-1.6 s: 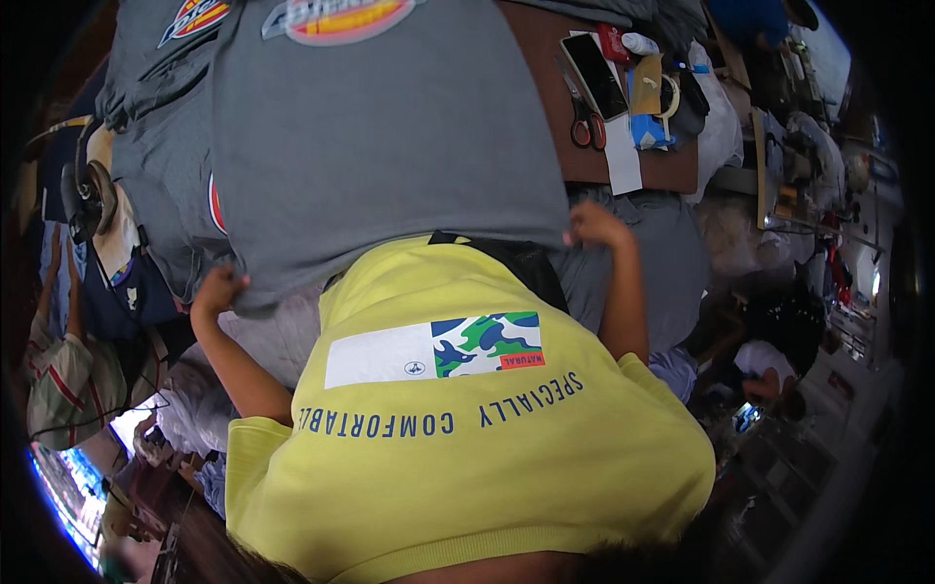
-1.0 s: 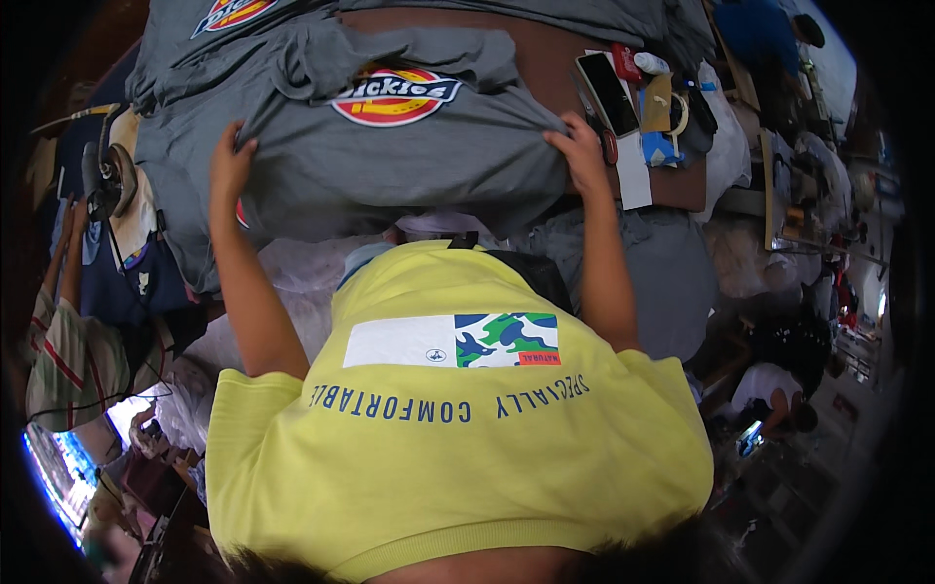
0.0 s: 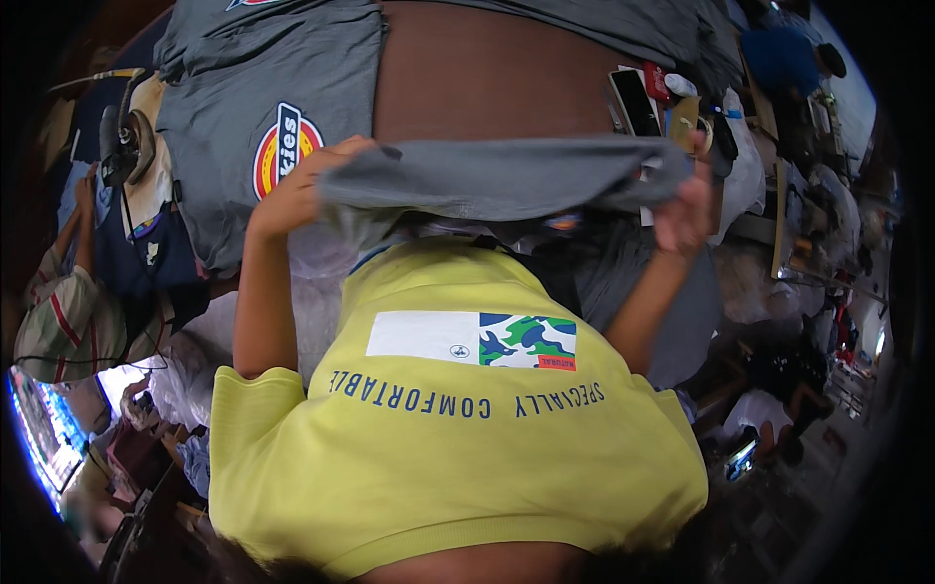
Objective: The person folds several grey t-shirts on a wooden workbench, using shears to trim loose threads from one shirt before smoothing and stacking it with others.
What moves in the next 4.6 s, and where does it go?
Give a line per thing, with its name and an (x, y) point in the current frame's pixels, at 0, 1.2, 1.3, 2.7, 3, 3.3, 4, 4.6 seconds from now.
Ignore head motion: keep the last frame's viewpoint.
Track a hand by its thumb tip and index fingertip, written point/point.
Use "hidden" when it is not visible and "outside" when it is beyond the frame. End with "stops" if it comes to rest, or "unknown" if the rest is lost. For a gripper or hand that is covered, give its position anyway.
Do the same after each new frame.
grey Dickies t-shirt: (497, 178) (454, 207) (458, 195) (476, 126) stops
left hand: (360, 191)/(376, 183) (308, 165)/(314, 146) (305, 159)/(311, 139) outside (357, 10)/(361, 10) (345, 69)/(343, 66) (345, 178)/(330, 176) (338, 174)/(324, 179)
right hand: (690, 190)/(691, 133) (628, 233)/(612, 227) (636, 216)/(607, 200) (618, 43)/(606, 38) (591, 42)/(585, 39) (602, 86)/(593, 82) (584, 195)/(593, 182) (577, 212)/(581, 190)

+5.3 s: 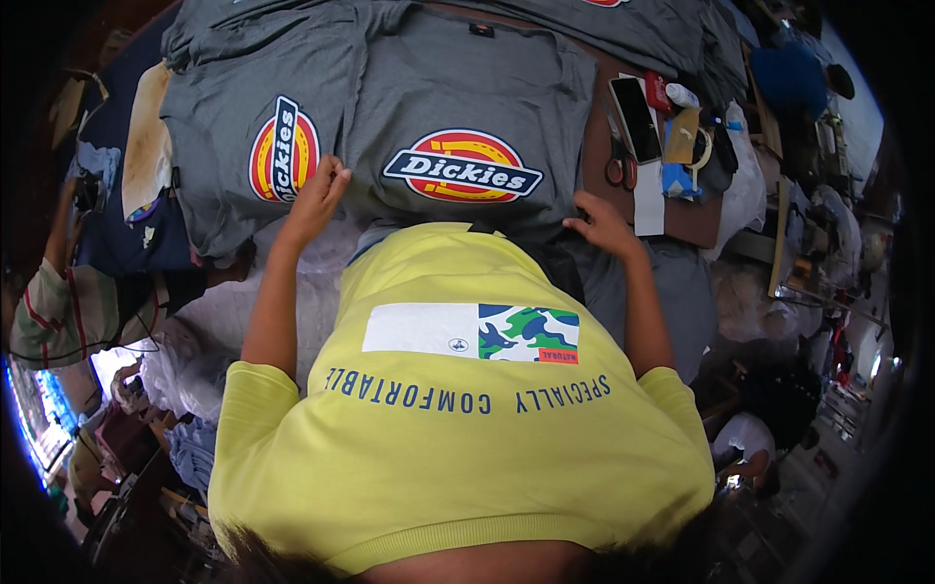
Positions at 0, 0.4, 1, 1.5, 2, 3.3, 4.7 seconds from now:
grey Dickies t-shirt: (465, 131) (466, 131) (454, 149) (458, 143) (459, 140) (463, 135) (458, 132)
left hand: (351, 176)/(341, 175) (333, 216)/(337, 178) (270, 205)/(254, 191) (306, 118)/(304, 100) (389, 45)/(400, 51) (373, 9)/(376, 22) (298, 124)/(287, 118)
right hand: (565, 225)/(577, 206) (573, 233)/(577, 207) (599, 241)/(617, 229) (590, 160)/(594, 149) (572, 86)/(553, 91) (607, 49)/(577, 61) (606, 128)/(605, 120)

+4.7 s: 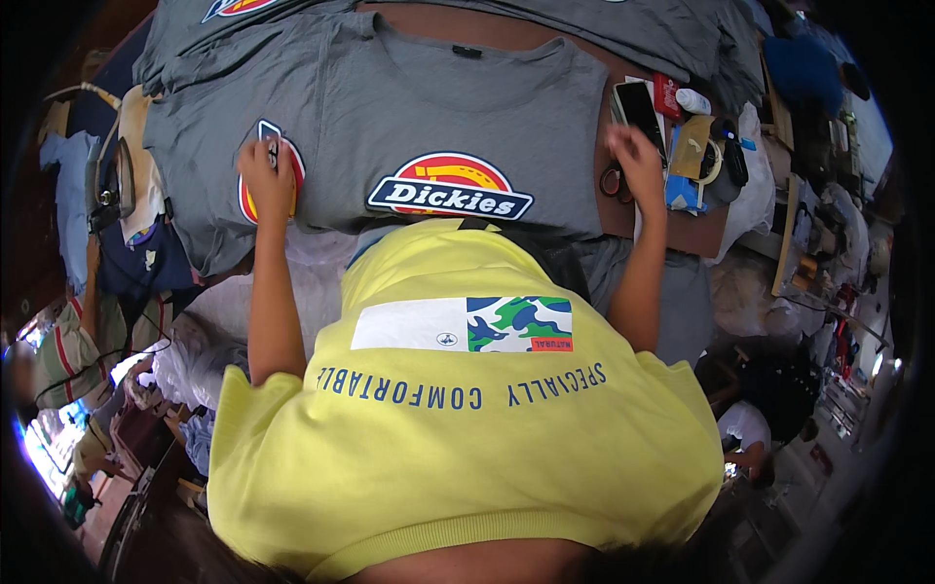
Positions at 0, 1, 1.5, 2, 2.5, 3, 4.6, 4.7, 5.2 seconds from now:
grey Dickies t-shirt: (453, 143) (461, 147) (451, 159) (452, 162) (451, 163) (465, 162) (494, 158) (493, 154) (466, 148)
left hand: (284, 145)/(274, 139) (297, 215)/(296, 223) (262, 207)/(255, 216) (267, 214)/(251, 221) (268, 198)/(257, 188) (592, 69)/(577, 45) (606, 61)/(604, 41) (604, 58)/(601, 37) (392, 40)/(385, 16)
right hand: (611, 140)/(610, 130) (586, 237)/(595, 224) (589, 253)/(592, 243) (597, 259)/(607, 251) (593, 261)/(603, 261) (583, 258)/(593, 261) (601, 256)/(610, 255) (609, 250)/(619, 249) (588, 51)/(598, 39)

